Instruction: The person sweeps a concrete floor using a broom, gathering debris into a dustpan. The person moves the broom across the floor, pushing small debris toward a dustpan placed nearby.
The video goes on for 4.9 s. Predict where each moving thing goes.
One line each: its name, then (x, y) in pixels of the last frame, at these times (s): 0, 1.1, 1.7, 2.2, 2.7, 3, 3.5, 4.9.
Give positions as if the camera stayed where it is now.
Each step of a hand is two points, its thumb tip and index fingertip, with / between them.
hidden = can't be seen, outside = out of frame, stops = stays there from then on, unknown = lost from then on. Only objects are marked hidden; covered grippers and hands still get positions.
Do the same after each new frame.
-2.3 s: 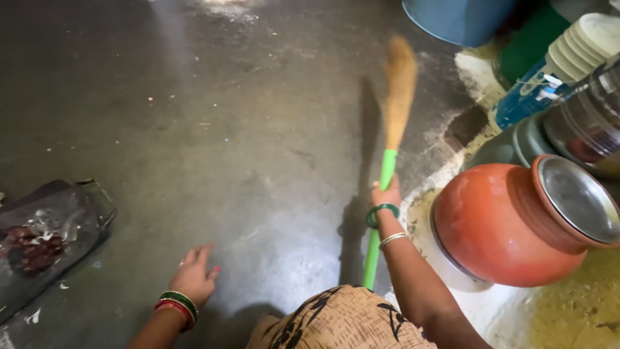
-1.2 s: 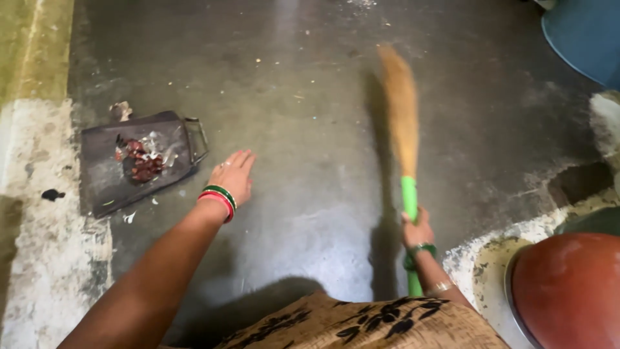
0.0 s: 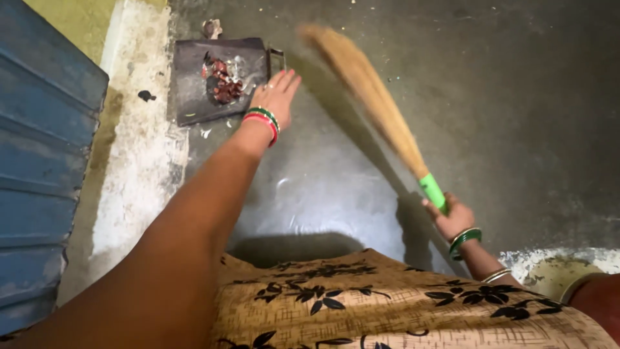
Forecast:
grass broom with green handle: (426, 180) (442, 205) (451, 153) (480, 194) (437, 106) (551, 132) (531, 131) (451, 80)
left hand: (283, 107)/(296, 76) (265, 125)/(286, 95) (306, 74)/(326, 44) (325, 91)/(340, 56) (332, 97)/(347, 58) (330, 106)/(342, 68) (330, 107)/(342, 69) (337, 97)/(339, 57)
right hand: (424, 202)/(441, 196) (435, 221)/(454, 215) (446, 169)/(464, 156) (469, 192)/(489, 198) (429, 113)/(446, 108) (538, 133)/(560, 139) (522, 127)/(534, 142) (443, 83)/(461, 73)

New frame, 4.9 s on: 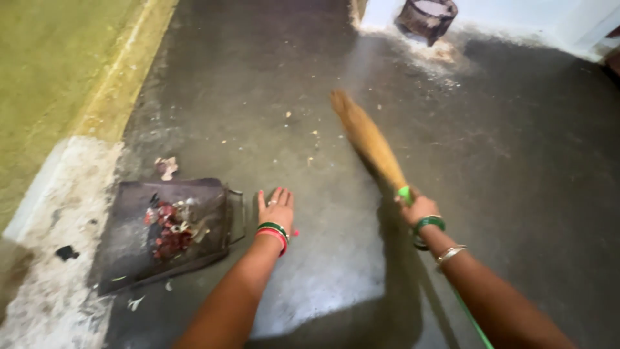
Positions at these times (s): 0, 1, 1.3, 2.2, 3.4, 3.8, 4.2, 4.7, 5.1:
grass broom with green handle: (403, 192) (399, 183) (460, 208) (424, 189) outside outside outside (567, 204) (542, 185)
left hand: (296, 232)/(290, 191) (243, 203)/(228, 202) (265, 210)/(250, 207) (316, 180)/(314, 163) (405, 193)/(407, 185) (415, 193)/(416, 186) (395, 188)/(395, 182) (392, 176)/(393, 171) (406, 170)/(407, 165)
right hand: (397, 197)/(409, 183) (390, 189)/(401, 187) (449, 211)/(467, 202) (418, 191)/(431, 182) outside outside outside (558, 230)/(566, 224) (532, 228)/(551, 216)

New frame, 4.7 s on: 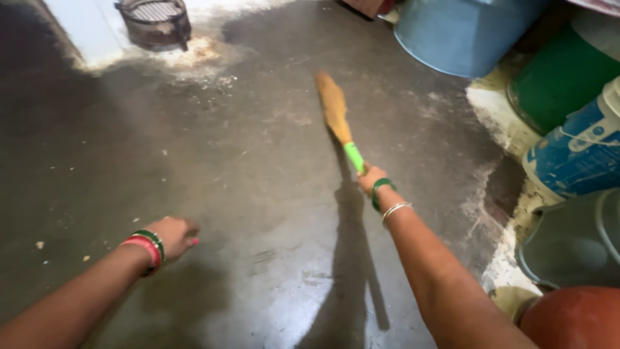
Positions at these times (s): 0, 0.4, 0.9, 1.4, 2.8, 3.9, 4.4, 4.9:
grass broom with green handle: (351, 148) (322, 151) (401, 94) (485, 175) (405, 130) (380, 67) (386, 69) (340, 64)
left hand: (195, 241)/(198, 231) (206, 225)/(208, 215) (234, 195)/(228, 187) (214, 198)/(214, 183) (258, 200)/(253, 159) (265, 170)/(260, 150) (266, 177)/(262, 157) (261, 168)/(258, 155)
right hand: (359, 173)/(362, 163) (338, 190)/(343, 170) (423, 124)/(431, 113) (477, 189)/(488, 189) (405, 187)/(419, 184) (401, 110)/(406, 102) (390, 96)/(398, 96) (369, 97)/(370, 88)

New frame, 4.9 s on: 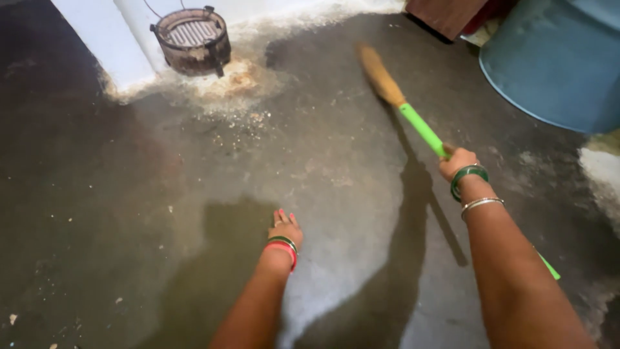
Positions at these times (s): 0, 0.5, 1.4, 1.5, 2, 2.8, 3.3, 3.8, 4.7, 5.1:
grass broom with green handle: (406, 110) (395, 145) (285, 194) (281, 196) (335, 166) (298, 201) (433, 226) (294, 252) (357, 228) (226, 288)
left hand: (290, 230)/(289, 211) (287, 281)/(280, 236) (230, 301)/(214, 263) (230, 301)/(214, 265) (222, 306)/(206, 270) (227, 301)/(210, 268) (231, 301)/(218, 266) (236, 301)/(222, 267) (215, 294)/(203, 265) (187, 307)/(172, 275)
right hand: (441, 159)/(443, 144) (440, 213)/(448, 200) (357, 246)/(360, 219) (359, 251)/(363, 226) (380, 217)/(389, 199) (360, 260)/(365, 230) (439, 276)/(451, 270) (326, 298)/(337, 277) (376, 262)/(386, 243) (258, 317)/(260, 290)

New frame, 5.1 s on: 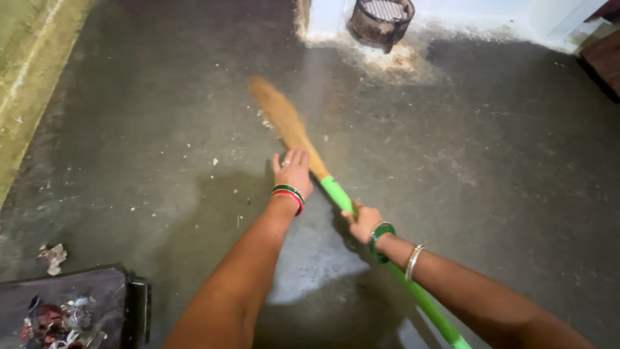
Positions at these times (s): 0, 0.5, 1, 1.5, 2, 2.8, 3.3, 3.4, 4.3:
grass broom with green handle: (328, 182) (324, 144) (338, 152) (352, 140) (373, 136) (526, 206) (419, 159) (384, 158) (569, 228)
left hand: (303, 177)/(304, 150) (266, 166)/(254, 133) (272, 175)/(261, 141) (280, 177)/(271, 145) (289, 180)/(279, 148) (299, 178)/(299, 148) (292, 174)/(293, 145) (294, 173)/(295, 144) (330, 167)/(336, 140)
right hand: (344, 212)/(349, 198) (345, 183)/(343, 156) (358, 182)/(356, 157) (374, 173)/(372, 147) (387, 175)/(388, 149) (516, 224)/(536, 221) (417, 175)/(425, 170) (388, 176)/(397, 164) (555, 243)/(568, 242)

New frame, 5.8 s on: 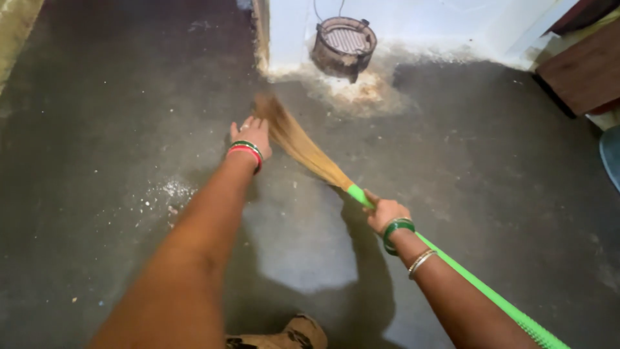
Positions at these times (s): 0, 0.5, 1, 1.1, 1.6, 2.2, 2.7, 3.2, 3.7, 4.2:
grass broom with green handle: (355, 191) (436, 167) (559, 200) (564, 201) (563, 192) (489, 137) (465, 149) (471, 185) (371, 183) (336, 156)
left hand: (263, 145)/(264, 123) (300, 148)/(293, 122) (286, 167)/(292, 142) (285, 161)/(291, 138) (338, 179)/(335, 146) (336, 187)/(339, 156) (343, 189)/(337, 153) (317, 180)/(308, 148) (282, 184)/(270, 155) (237, 179)/(221, 149)
right hand: (366, 208)/(366, 187) (448, 190)/(457, 173) (560, 214)/(573, 211) (559, 214)/(575, 207) (558, 196)/(565, 204) (490, 142)/(492, 140) (478, 162)/(472, 148) (479, 198)/(481, 184) (386, 196)/(382, 180) (343, 164)/(343, 152)

